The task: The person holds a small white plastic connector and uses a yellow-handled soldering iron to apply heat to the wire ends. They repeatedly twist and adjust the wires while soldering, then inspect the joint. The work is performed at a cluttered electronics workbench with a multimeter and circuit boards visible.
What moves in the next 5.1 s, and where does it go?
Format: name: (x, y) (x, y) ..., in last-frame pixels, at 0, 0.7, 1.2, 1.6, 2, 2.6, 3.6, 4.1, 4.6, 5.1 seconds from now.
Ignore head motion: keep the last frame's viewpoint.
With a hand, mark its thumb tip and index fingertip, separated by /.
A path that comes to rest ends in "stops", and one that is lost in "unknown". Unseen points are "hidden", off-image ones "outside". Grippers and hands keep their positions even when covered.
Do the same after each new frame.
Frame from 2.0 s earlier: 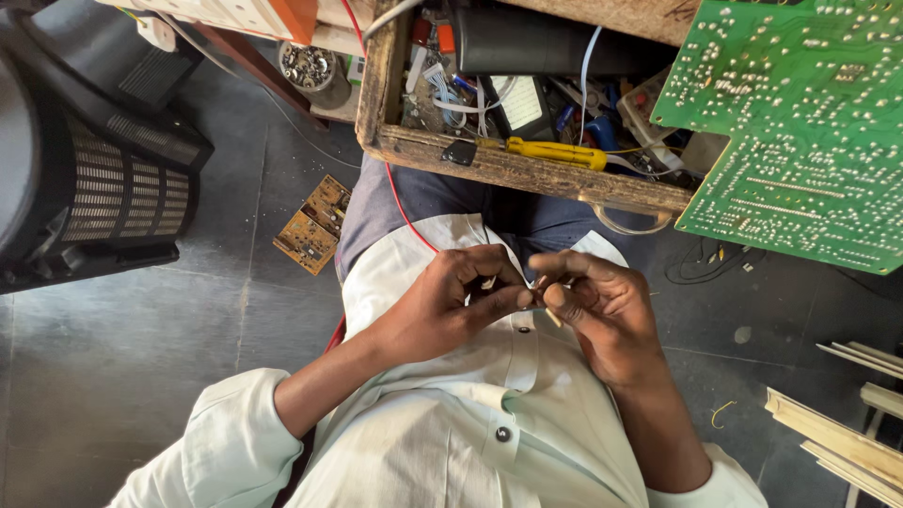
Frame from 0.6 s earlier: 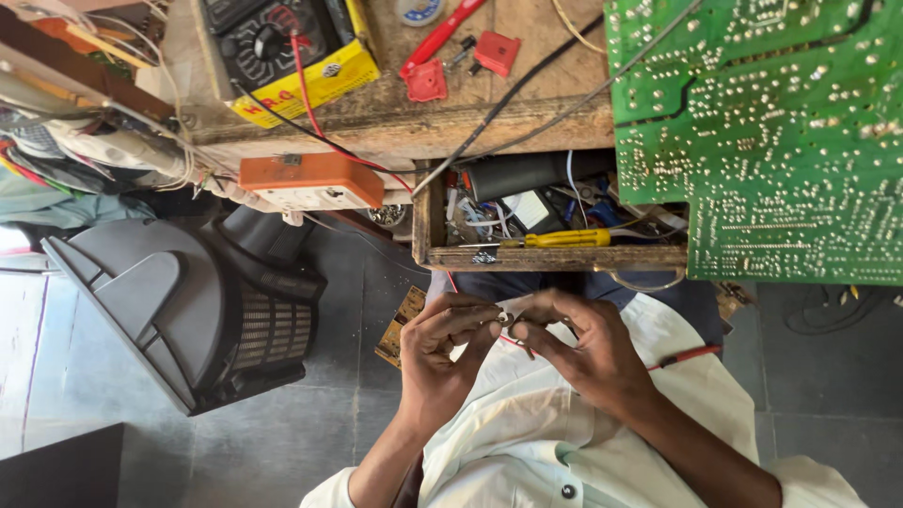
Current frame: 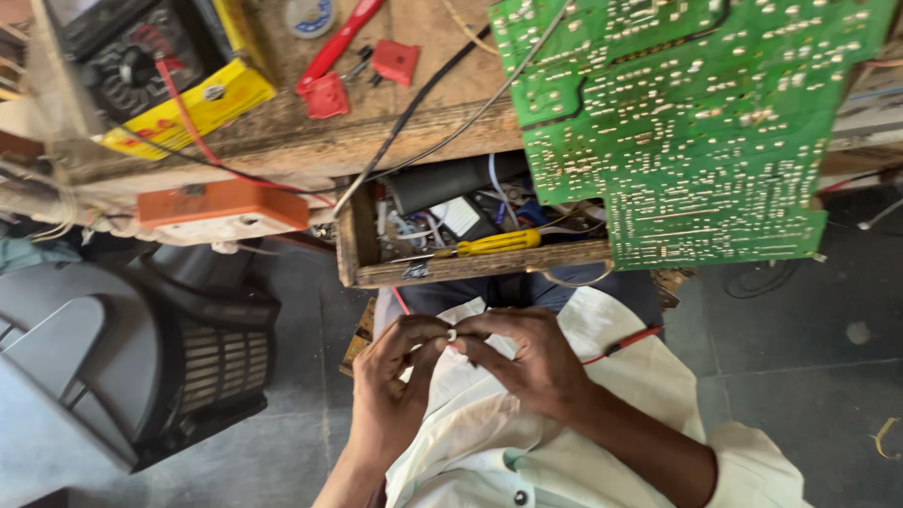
small white plastic connector: (451, 334) (457, 343) (453, 344) (452, 346) (450, 347) (445, 338) (433, 334) (446, 337) (477, 367) (464, 367)
black cable with brass terminals: hidden (491, 302) (481, 312) (477, 314) (481, 312) (470, 310) (479, 305) (487, 323) (495, 353) (477, 340)
left hand: (440, 342)/(444, 332) (448, 338)/(448, 331) (440, 334)/(447, 322) (443, 337)/(446, 332) (443, 335)/(445, 326) (452, 351)/(454, 332) (434, 345)/(441, 322) (442, 347)/(451, 332) (467, 370)/(478, 357) (470, 381)/(475, 358)
right hand: (457, 347)/(456, 331) (465, 356)/(467, 340) (471, 355)/(467, 341) (468, 359)/(468, 346) (463, 370)/(461, 354) (467, 348)/(469, 333) (473, 361)/(488, 345) (476, 407)/(498, 390) (501, 345)/(510, 356) (489, 354)/(490, 344)

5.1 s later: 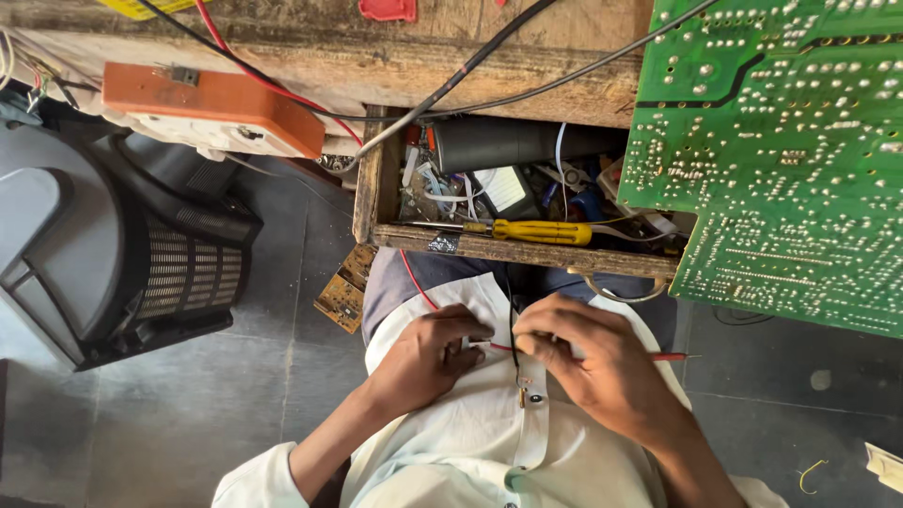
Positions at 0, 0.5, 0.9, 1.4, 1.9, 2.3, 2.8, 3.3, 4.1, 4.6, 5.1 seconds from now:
small white plastic connector: (476, 343) (409, 300) (359, 249) (366, 244) (362, 254) (362, 258) (368, 259) (374, 261) stops
yellow-handled screwdriver: (519, 229) (519, 229) (527, 214) (579, 234) (541, 260) (518, 281) (519, 278) (520, 282) (516, 286) stops
left hand: (479, 359)/(489, 336) (420, 311)/(423, 280) (331, 254)/(371, 226) (331, 247)/(365, 229) (328, 236)/(370, 250) (337, 240)/(373, 254) (343, 242)/(377, 256) (351, 244)/(381, 254) (354, 245)/(383, 251) (358, 244)/(384, 249) (354, 241)/(385, 239)
right hand: (519, 344)/(522, 332) (499, 251)/(529, 216) (520, 224)/(538, 207) (610, 273)/(642, 239) (581, 281)/(606, 261) (559, 302)/(588, 278) (559, 299)/(586, 278) (552, 308)/(567, 279) (546, 310)/(561, 286) (535, 317)/(544, 299) (533, 319)/(543, 289)

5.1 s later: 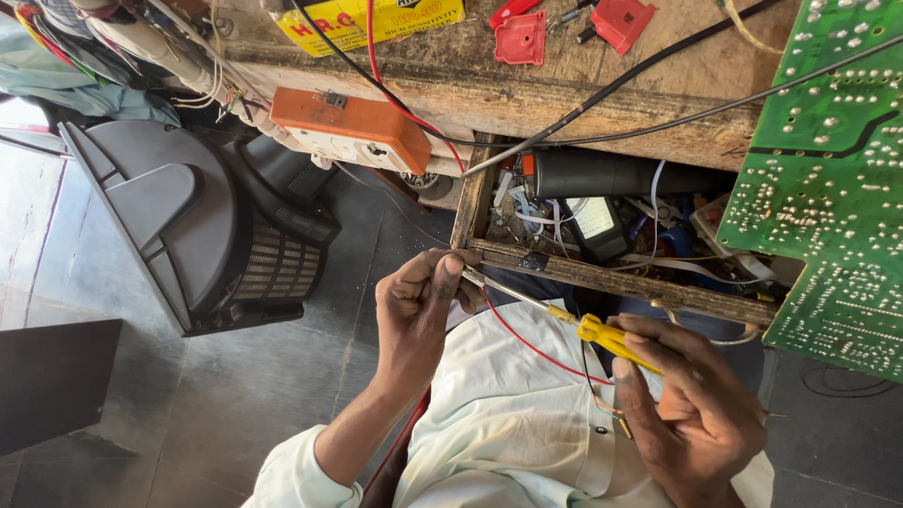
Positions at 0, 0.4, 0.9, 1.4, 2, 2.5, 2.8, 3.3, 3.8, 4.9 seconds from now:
small white plastic connector: (471, 277) (469, 274) (471, 269) (471, 272) (470, 272) (471, 273) (470, 273) (475, 274) (474, 273) (520, 333)
yellow-handled screwdriver: (593, 329) (583, 335) (585, 335) (583, 342) (580, 346) (583, 343) (577, 341) (584, 340) (589, 344) (611, 259)
left hand: (456, 259)/(479, 262) (454, 255)/(478, 262) (466, 274)/(478, 248) (469, 280)/(481, 256) (473, 287)/(478, 257) (476, 288)/(480, 258) (475, 286)/(481, 260) (484, 288)/(490, 259) (480, 289)/(488, 256) (522, 353)/(534, 318)
right hand: (618, 359)/(634, 331) (599, 366)/(604, 339) (598, 364)/(606, 340) (599, 366)/(609, 338) (595, 373)/(602, 343) (592, 370)/(603, 343) (585, 369)/(589, 341) (584, 369)/(589, 349) (596, 371)/(603, 345) (658, 331)/(645, 309)

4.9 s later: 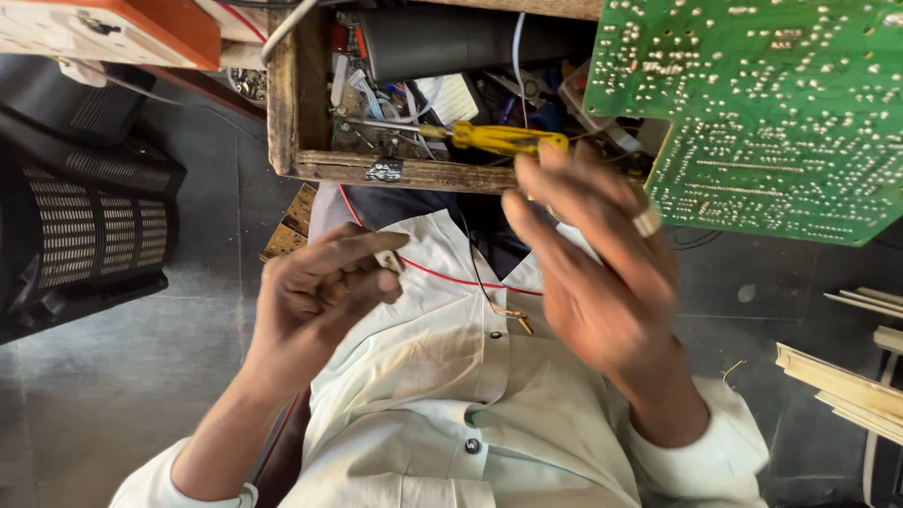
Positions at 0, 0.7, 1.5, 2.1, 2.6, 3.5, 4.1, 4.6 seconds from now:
small white plastic connector: (389, 262) (413, 256) (421, 266) (422, 267) (423, 271) (422, 283) (415, 299) (413, 286)
black cable with brass terminals: (476, 268) (476, 262) (454, 223) (466, 225) (470, 229) (478, 228) (464, 232) (453, 224)
left hand: (395, 286)/(404, 241) (411, 272)/(421, 239) (412, 279)/(413, 250) (415, 283)/(418, 256) (416, 288)/(424, 259) (416, 298)/(423, 276) (407, 308)/(408, 296) (400, 276)/(412, 275)
right hand: (534, 228)/(514, 204) (491, 313)/(483, 295) (436, 279)/(438, 261) (437, 274)/(440, 258) (440, 282)/(441, 264) (448, 294)/(440, 273) (434, 308)/(427, 285) (426, 289)/(424, 275)

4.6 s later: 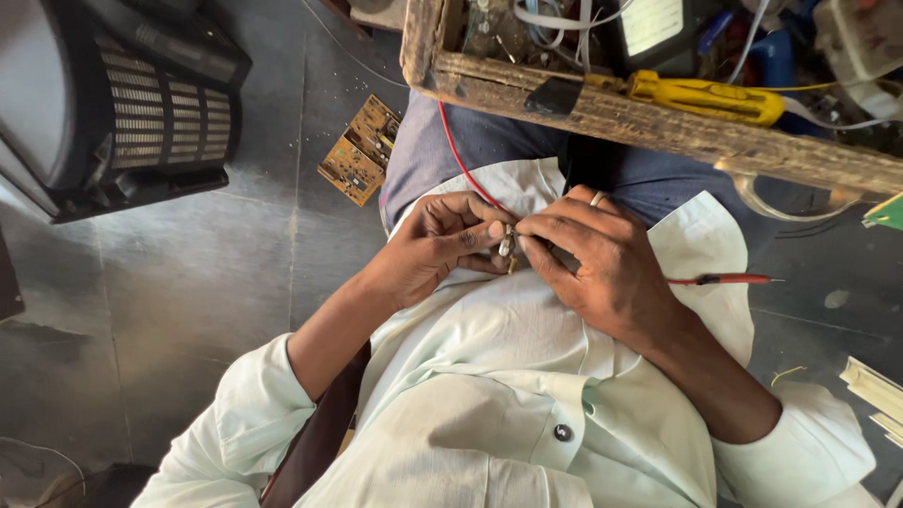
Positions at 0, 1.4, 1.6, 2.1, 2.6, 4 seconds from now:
small white plastic connector: (506, 241) (511, 237) (511, 236) (512, 234) (513, 236) (527, 235)
black cable with brass terminals: (569, 176) (578, 165) (583, 165) (581, 162) (582, 166) (543, 200)
left hand: (493, 228)/(504, 228) (498, 222)/(509, 220) (500, 221)/(508, 219) (502, 221)/(512, 218) (503, 222)/(511, 224) (514, 228)/(532, 206)
right hand: (523, 248)/(525, 232) (530, 238)/(533, 224) (530, 242)/(531, 226) (533, 231)/(534, 222) (532, 237)/(532, 226) (541, 218)/(546, 186)

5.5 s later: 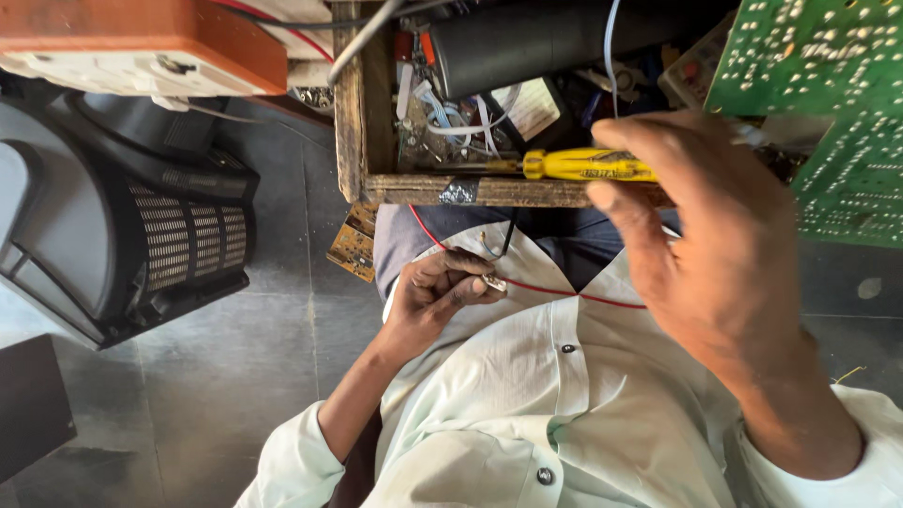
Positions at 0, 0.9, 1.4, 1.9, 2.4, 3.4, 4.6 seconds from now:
yellow-handled screwdriver: (553, 165) (631, 312) (774, 327) (712, 235) (626, 326) (614, 320) (621, 303)
left hand: (478, 284)/(487, 270) (487, 297)/(493, 281) (487, 288)/(493, 277) (483, 289)/(490, 275) (488, 288)/(494, 273) (494, 294)/(503, 280) (495, 295)/(504, 281)
right hand: (597, 187)/(612, 142) (681, 341)/(709, 321) (850, 370)/(892, 353) (761, 310)/(801, 291) (658, 347)/(688, 339) (640, 336)/(667, 315) (647, 314)/(660, 296)

